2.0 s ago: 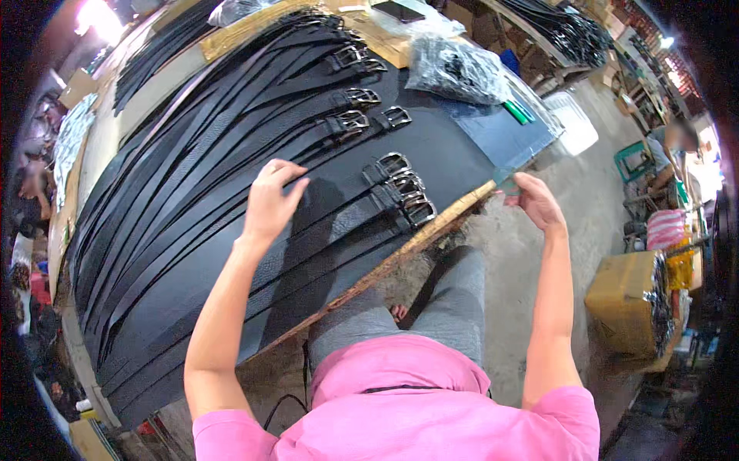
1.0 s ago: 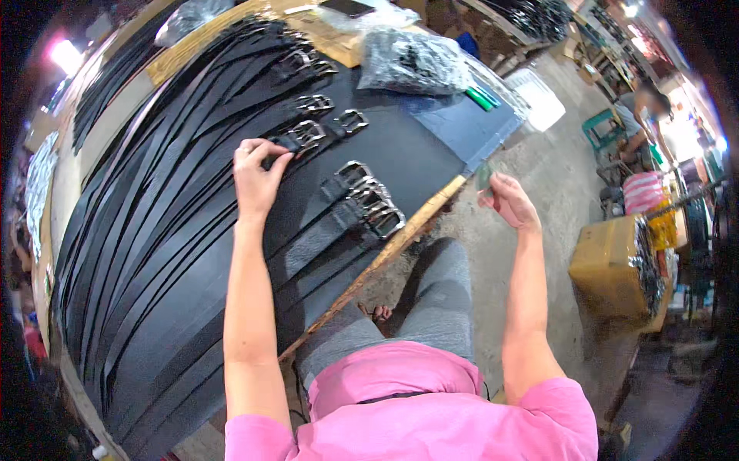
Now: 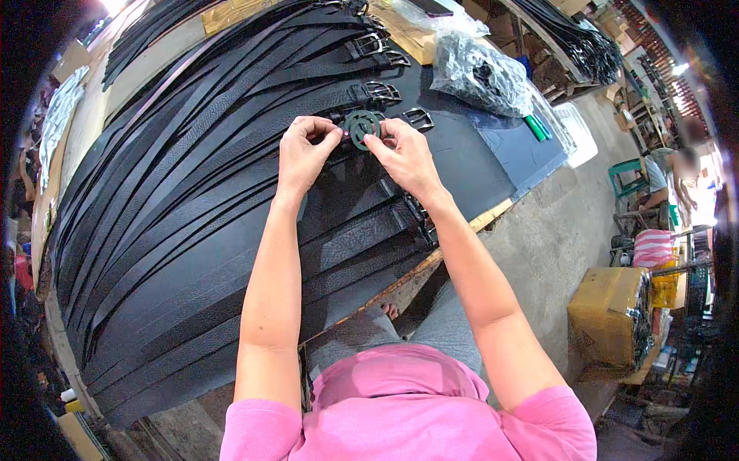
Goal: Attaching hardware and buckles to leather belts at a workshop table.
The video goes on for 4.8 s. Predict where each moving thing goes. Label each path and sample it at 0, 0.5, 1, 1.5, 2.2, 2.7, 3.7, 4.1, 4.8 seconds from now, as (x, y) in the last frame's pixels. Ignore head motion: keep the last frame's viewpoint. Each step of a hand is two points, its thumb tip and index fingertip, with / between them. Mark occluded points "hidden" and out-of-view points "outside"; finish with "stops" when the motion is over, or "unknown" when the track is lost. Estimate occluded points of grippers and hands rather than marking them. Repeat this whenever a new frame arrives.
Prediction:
green mosquito coil: (361, 128) (361, 129) (387, 108) (374, 115) (369, 119) (382, 120) (376, 130) (377, 121) (353, 120)
left hand: (339, 132)/(334, 131) (337, 133)/(333, 131) (353, 121)/(340, 114) (349, 118)/(343, 116) (348, 119)/(342, 117) (349, 130)/(348, 123) (353, 132)/(348, 127) (333, 119)/(328, 118) (333, 121)/(327, 122)
right hand: (370, 138)/(379, 140) (367, 141)/(373, 137) (391, 118)/(388, 122) (377, 123)/(388, 132) (372, 129)/(385, 134) (386, 128)/(400, 139) (382, 139)/(391, 140) (381, 130)/(394, 138) (358, 130)/(371, 134)

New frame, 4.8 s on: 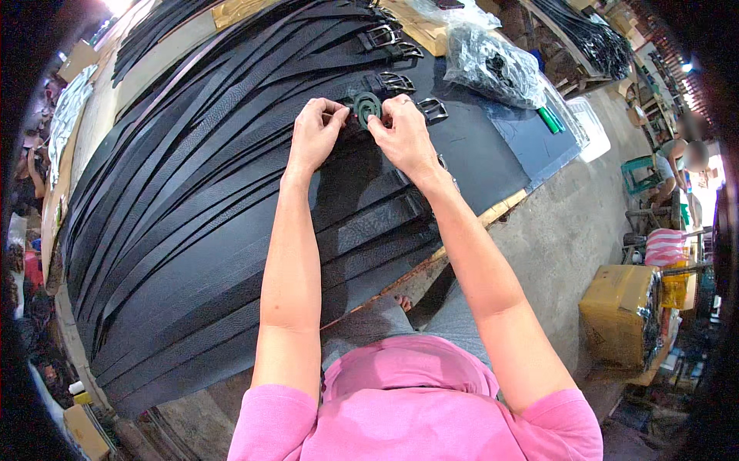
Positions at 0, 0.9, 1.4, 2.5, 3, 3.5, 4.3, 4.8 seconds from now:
green mosquito coil: (367, 109) (395, 97) (395, 95) (384, 109) (373, 119) (407, 109) (400, 129) (401, 130)
black leather belt with buckle: (224, 182) (207, 216) (201, 207) (216, 194) (218, 195) (222, 194) (232, 190) (232, 191)
left hand: (346, 110)/(340, 112) (370, 128)/(363, 109) (363, 122)/(355, 119) (352, 119)/(346, 120) (349, 118)/(345, 121) (371, 145)/(365, 124) (370, 131)/(365, 125) (363, 125)/(359, 120)
right hand: (372, 119)/(385, 123) (402, 101)/(404, 116) (402, 101)/(400, 114) (393, 118)/(399, 128) (380, 127)/(393, 131) (411, 118)/(414, 127) (407, 139)/(420, 144) (408, 138)/(415, 143)

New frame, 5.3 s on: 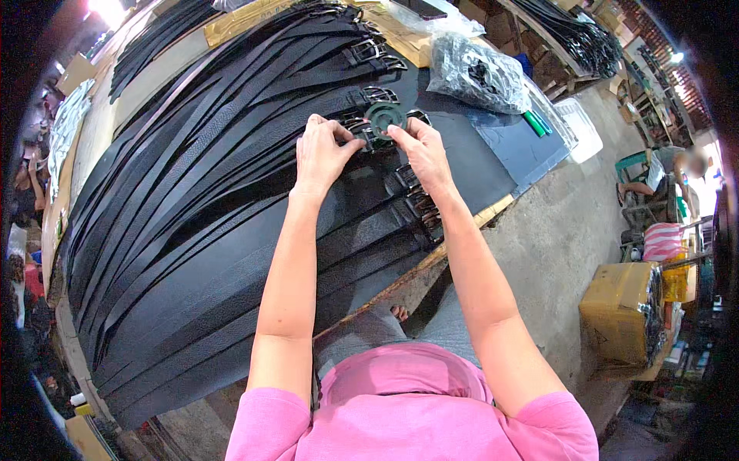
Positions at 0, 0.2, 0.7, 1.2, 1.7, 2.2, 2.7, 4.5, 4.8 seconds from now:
green mosquito coil: (385, 120) (383, 121) (375, 128) (372, 130) (368, 141) (371, 142) (406, 93) (392, 127) (412, 140)
black leather belt with buckle: (225, 205) (226, 204) (225, 205) (225, 204) (222, 206) (224, 205) (197, 232) (245, 274) (245, 274)
left hand: (361, 144)/(345, 139) (357, 142)/(343, 140) (355, 141)/(346, 141) (355, 137)/(346, 139) (344, 150)/(339, 151) (345, 149)/(339, 147) (344, 156)/(352, 144) (117, 340)/(116, 339) (136, 281)/(126, 269)
right hand: (391, 128)/(391, 136) (390, 132)/(394, 142) (383, 138)/(397, 144) (380, 140)/(395, 145) (377, 151)/(383, 147) (379, 150)/(383, 145) (431, 103)/(419, 106) (412, 130)/(409, 144) (429, 149)/(421, 154)

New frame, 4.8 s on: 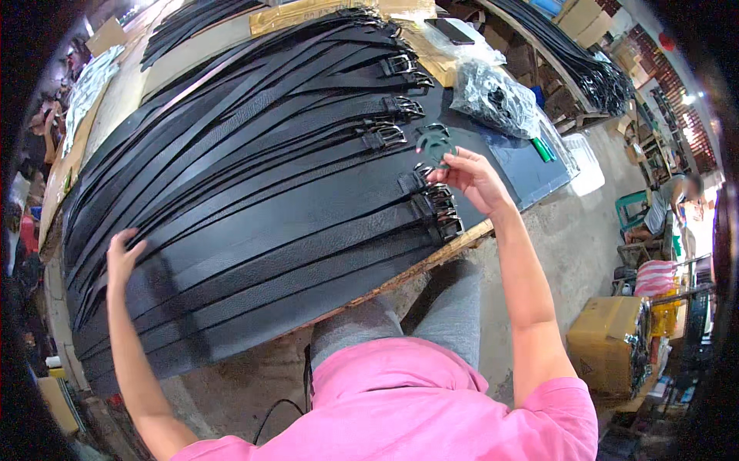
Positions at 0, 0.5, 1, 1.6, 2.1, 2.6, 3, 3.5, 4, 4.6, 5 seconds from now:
green mosquito coil: (435, 146) (509, 178) (541, 208) (464, 141) (381, 142) (381, 145) (397, 133) (405, 128) (398, 130) (388, 135) (394, 136)
black leather belt with buckle: (225, 187) (225, 187) (249, 187) (237, 190) (234, 188) (236, 187) (237, 186) (248, 187) stops
left hand: (139, 244)/(132, 230) (365, 155)/(358, 142) (367, 154)/(362, 145) (360, 150)/(356, 146) (360, 150)/(356, 147) (360, 149)/(356, 147) (362, 149)/(361, 140) (378, 138)/(370, 132) (373, 136)/(369, 133) (371, 136)/(365, 134) (367, 141)/(363, 138)
right hand: (449, 156)/(441, 160) (524, 172)/(514, 180) (552, 202)/(545, 210) (464, 146)/(459, 155) (388, 149)/(397, 152) (387, 151)/(398, 153) (401, 141)/(413, 151) (409, 133)/(413, 147) (403, 137)/(412, 146) (393, 140)/(405, 147) (399, 141)/(412, 150)

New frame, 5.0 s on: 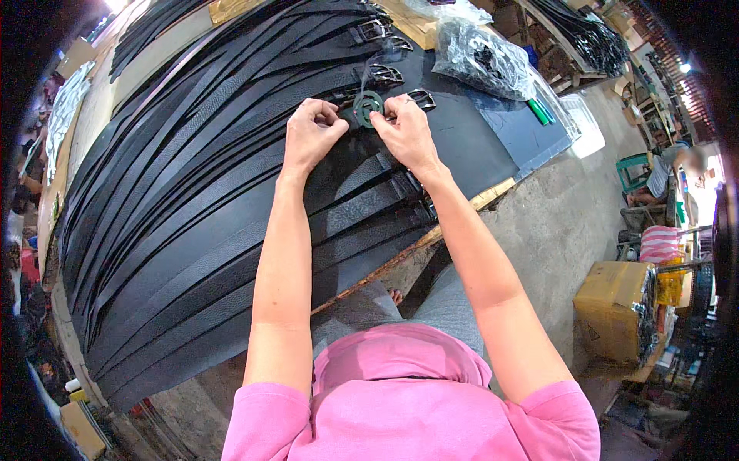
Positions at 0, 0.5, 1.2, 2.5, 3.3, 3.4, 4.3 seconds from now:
green mosquito coil: (368, 109) (374, 115) (371, 118) (358, 110) (349, 114) (355, 110) (373, 88)
left hand: (341, 118)/(336, 116) (348, 123)/(347, 116) (348, 121)/(344, 116) (331, 113)/(328, 110) (327, 114)/(323, 112) (319, 117)/(317, 112) (323, 109)/(324, 105)
right hand: (374, 115)/(390, 123) (380, 123)/(392, 128) (376, 126)/(392, 132) (365, 118)/(381, 124) (354, 120)/(370, 124) (361, 117)/(376, 121) (378, 95)/(375, 104)

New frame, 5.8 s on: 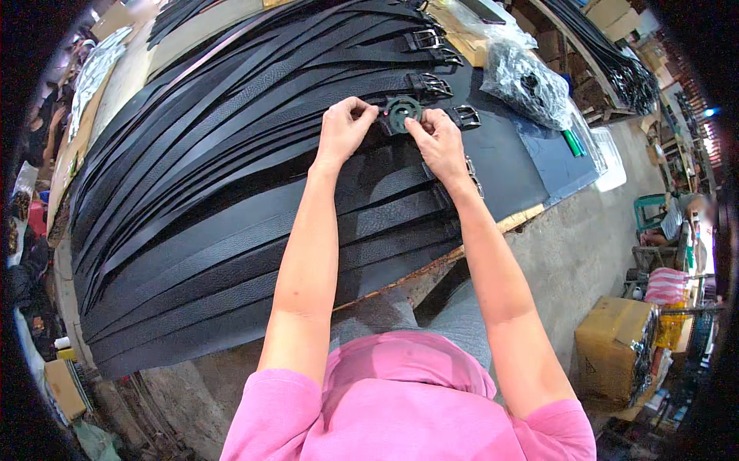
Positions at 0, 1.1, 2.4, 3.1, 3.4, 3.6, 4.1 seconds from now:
green mosquito coil: (403, 114) (436, 100) (427, 113) (417, 111) stops
left hand: (376, 110)/(369, 113) (401, 137)/(407, 119) (393, 114)/(381, 108) (402, 126)/(386, 121) (397, 124)/(384, 121) stops
right hand: (409, 122)/(419, 129) (440, 107)/(446, 122) (434, 125)/(444, 131) (424, 117)/(436, 129) stops

